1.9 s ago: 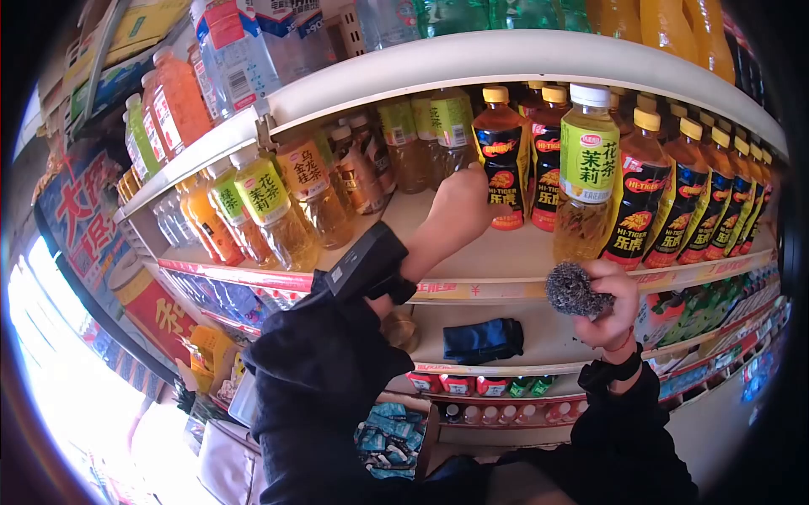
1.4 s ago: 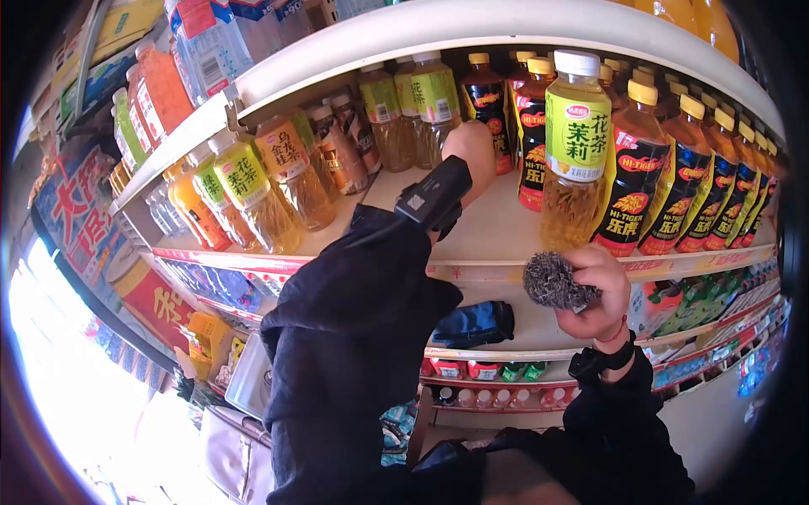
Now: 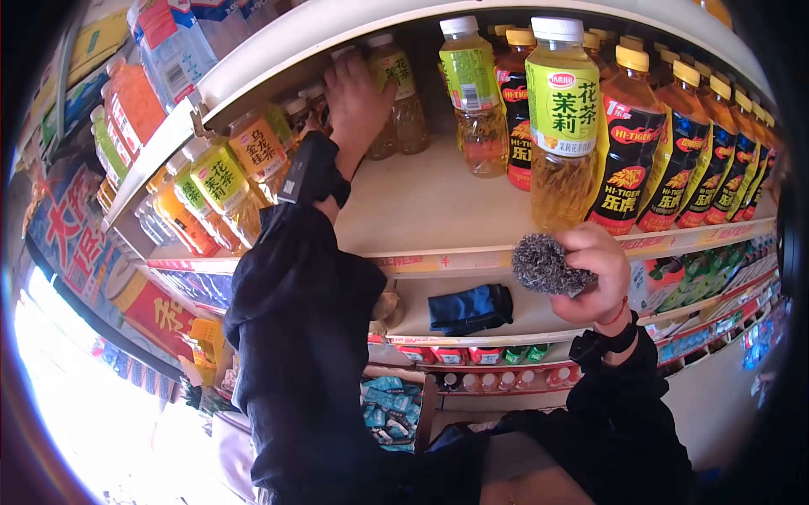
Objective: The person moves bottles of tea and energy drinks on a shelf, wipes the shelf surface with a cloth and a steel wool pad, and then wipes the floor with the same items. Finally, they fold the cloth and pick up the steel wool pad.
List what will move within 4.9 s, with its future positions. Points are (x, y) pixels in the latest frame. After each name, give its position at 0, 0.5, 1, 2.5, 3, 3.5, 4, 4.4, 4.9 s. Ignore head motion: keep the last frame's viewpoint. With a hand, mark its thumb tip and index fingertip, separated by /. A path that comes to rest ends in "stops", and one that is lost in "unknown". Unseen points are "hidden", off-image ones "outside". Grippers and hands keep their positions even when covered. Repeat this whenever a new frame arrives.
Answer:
steel wool pad: (550, 266) (548, 267) (546, 265) (565, 280) (572, 262) (566, 262) (546, 265) (567, 321) (633, 364)
jasmine tea bottle with green label: (399, 95) (399, 105) (470, 117) (470, 109) stops
jasmine tea bottle with green label: (374, 126) (374, 126) (374, 126) (371, 129) (464, 139) (489, 138) (501, 139) (497, 140) (409, 239)
left hand: (394, 80)/(357, 56) (421, 109)/(376, 68) (501, 103)/(446, 61) (392, 143)/(352, 112) (497, 171)/(451, 104) (512, 211)/(474, 165) (510, 218)/(437, 168) (520, 211)/(463, 159) (456, 281)/(422, 208)
right hand: (547, 287)/(570, 257) (547, 291)/(565, 264) (547, 289)/(570, 257) (563, 299)/(587, 268) (566, 287)/(597, 252) (563, 285)/(591, 252) (547, 280)/(572, 250) (563, 340)/(592, 316) (626, 375)/(646, 363)

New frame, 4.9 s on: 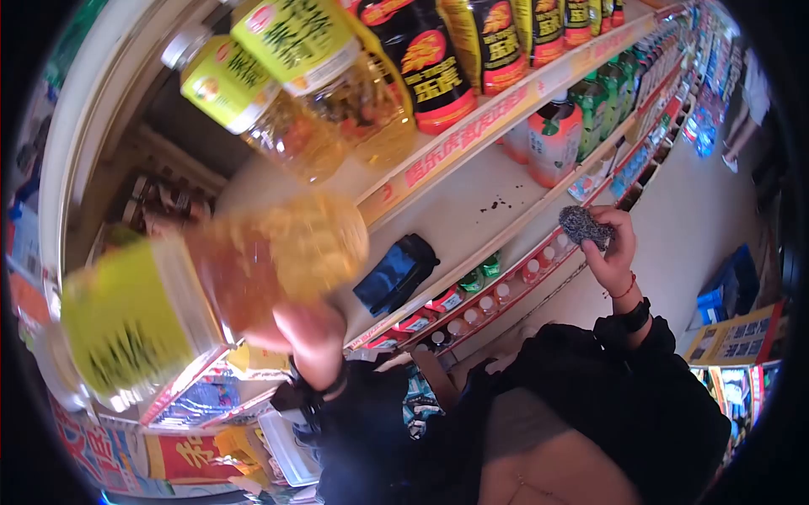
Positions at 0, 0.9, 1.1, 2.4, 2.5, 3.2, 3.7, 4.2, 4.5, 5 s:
steel wool pad: (584, 227) (609, 212) (615, 210) (253, 262) (252, 260) (241, 233) (234, 236) stops
jasmine tea bottle with green label: (326, 69) (326, 69) (326, 69) (326, 69) (326, 69) (326, 69) (326, 69) (310, 60) (358, 73) (536, 213)
jasmine tea bottle with green label: (209, 290) (478, 163) hidden hidden hidden hidden hidden hidden hidden hidden
left hand: (272, 300)/(221, 244) (481, 159)/(458, 144) (478, 145)/(457, 133) (234, 306)/(232, 313) (235, 304)/(233, 311) (236, 303)/(236, 311) (221, 298)/(214, 290) (383, 118)/(290, 102) (412, 159)/(258, 146) (540, 251)/(513, 198)
right hand: (584, 243)/(597, 219) (608, 226)/(621, 206) (616, 224)/(628, 204) (268, 258)/(245, 259) (266, 258)/(248, 259) (250, 228)/(240, 226) outside (278, 45)/outside unknown

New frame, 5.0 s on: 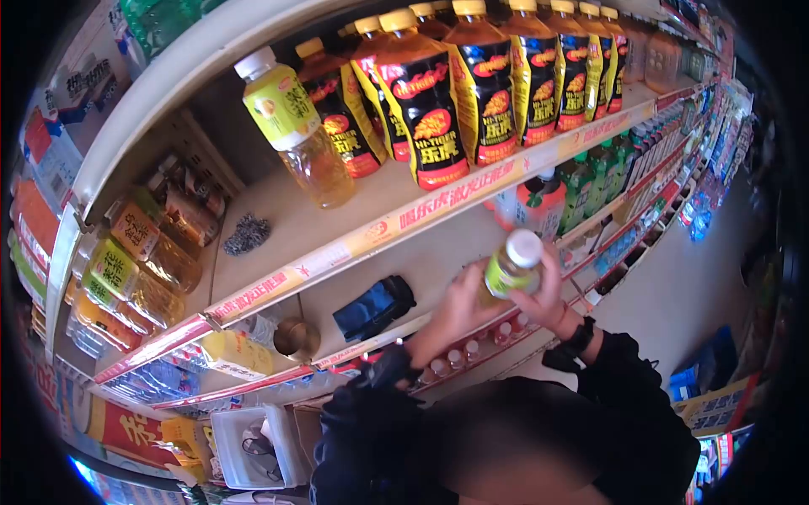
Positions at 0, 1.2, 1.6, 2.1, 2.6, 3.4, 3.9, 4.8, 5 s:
jasmine tea bottle with green label: (296, 129) (296, 129) (296, 129) (296, 138) (288, 139) (496, 282) (483, 209) hidden hidden
left hand: (506, 306)/(489, 256) (478, 208)/(469, 195) (431, 285)/(432, 263) (324, 183)/(275, 151) (317, 195)/(270, 160) (467, 300)/(473, 260) (483, 224)/(471, 201) (411, 267)/(412, 247) (282, 155)/(251, 128)
right hand: (508, 291)/(529, 246) (470, 212)/(476, 196) (443, 255)/(444, 252) (302, 166)/(320, 107) (307, 192)/(320, 116) (471, 299)/(488, 263) (475, 215)/(496, 188) (419, 193)/(398, 188) (305, 158)/(290, 122)

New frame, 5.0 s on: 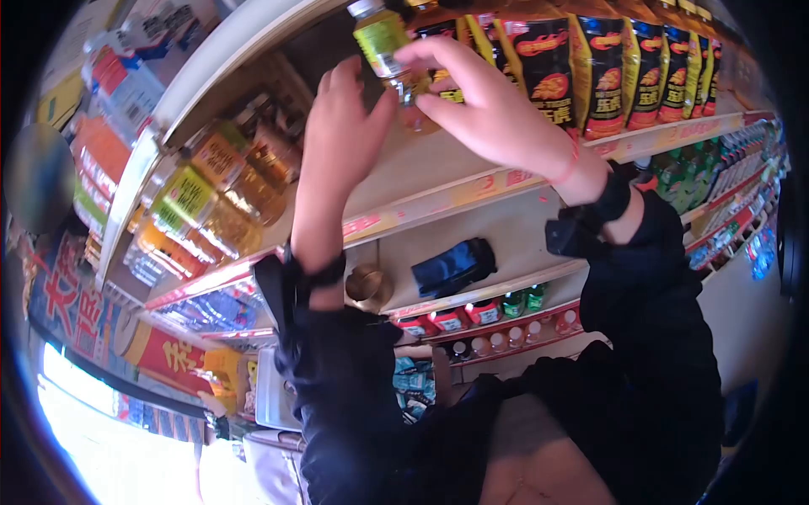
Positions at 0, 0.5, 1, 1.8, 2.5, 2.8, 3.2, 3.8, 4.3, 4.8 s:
jasmine tea bottle with green label: (392, 63) (393, 66) (515, 160) (587, 200) (589, 202) (589, 203) (589, 196) stops
Hi-Tiger energy drink bottle: hidden hidden (394, 62) (394, 62) (394, 62) (394, 62) (394, 62) (394, 62) (400, 66) (386, 100)
left hand: (393, 95)/(360, 66) (421, 90)/(371, 76) (474, 143)/(437, 92) (605, 223)/(579, 185) (583, 234)/(567, 201) (581, 231)/(564, 199) (497, 280)/(505, 246) (327, 169)/(323, 149) (404, 44)/(371, 29) (386, 99)/(356, 57)
right hand: (423, 98)/(409, 61) (393, 97)/(398, 40) (491, 228)/(553, 70) (588, 234)/(601, 200) (594, 245)/(597, 226) (590, 245)/(588, 228) (525, 256)/(525, 250) (428, 176)/(428, 162) (488, 178)/(484, 173) (483, 140)/(469, 127)

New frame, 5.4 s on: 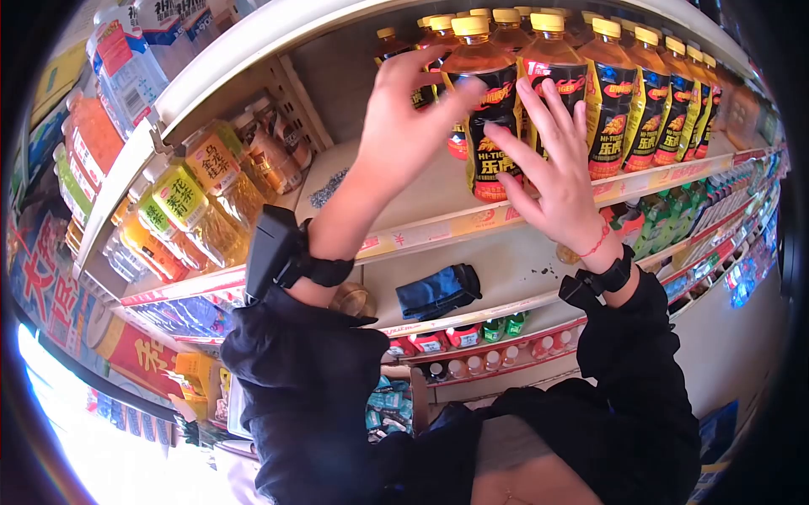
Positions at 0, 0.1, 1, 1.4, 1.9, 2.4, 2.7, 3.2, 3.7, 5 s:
steel wool pad: (329, 191) (329, 191) (329, 191) (329, 191) (329, 191) (329, 191) (329, 191) (329, 191) (341, 190) (345, 215)
Hi-Tiger energy drink bottle: (402, 66) (402, 66) (398, 84) (379, 116) (455, 312) (565, 253) (570, 243) (555, 246) stops
left hand: (470, 91)/(439, 58) (417, 64)/(402, 52) (413, 90)/(366, 81) (394, 142)/(362, 108) (438, 351)/(388, 273) (565, 281)/(545, 236) (569, 272)/(547, 234) (445, 312)/(450, 296) (304, 194)/(300, 174) (328, 236)/(328, 218)
right hand: (515, 171)/(491, 125) (514, 171)/(487, 134) (513, 167)/(491, 135) (505, 172)/(490, 140) (466, 344)/(477, 288) (569, 278)/(578, 248) (571, 277)/(582, 251) (503, 289)/(494, 283) (345, 191)/(333, 176) (353, 225)/(345, 218)

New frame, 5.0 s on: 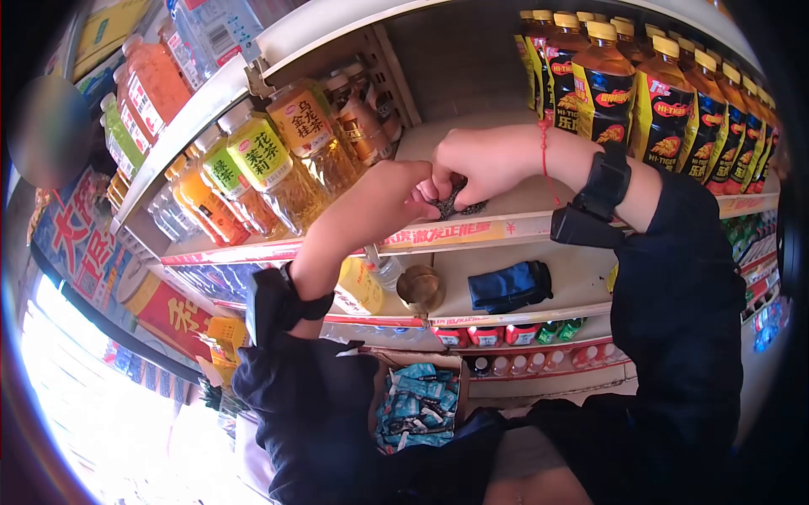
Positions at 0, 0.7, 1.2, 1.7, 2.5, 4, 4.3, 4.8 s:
steel wool pad: (453, 196) (448, 187) (436, 173) (561, 181) hidden hidden hidden hidden
dark blue folded cloth: (509, 287) (509, 287) (509, 287) (507, 287) (470, 225) (426, 152) (428, 133) (440, 123)
left hand: (434, 215)/(436, 196) (431, 205)/(437, 187) (424, 192)/(415, 172) (557, 182)/(545, 167) (410, 220)/(404, 184) (424, 153)/(427, 140) (425, 132)/(426, 125) (430, 122)/(427, 114)
right hand: (463, 207)/(454, 199) (455, 196)/(447, 190) (529, 327)/(525, 318) (524, 287)/(522, 260) (517, 190)/(516, 153) (460, 150)/(453, 140) (461, 125)/(451, 116) (468, 122)/(461, 117)

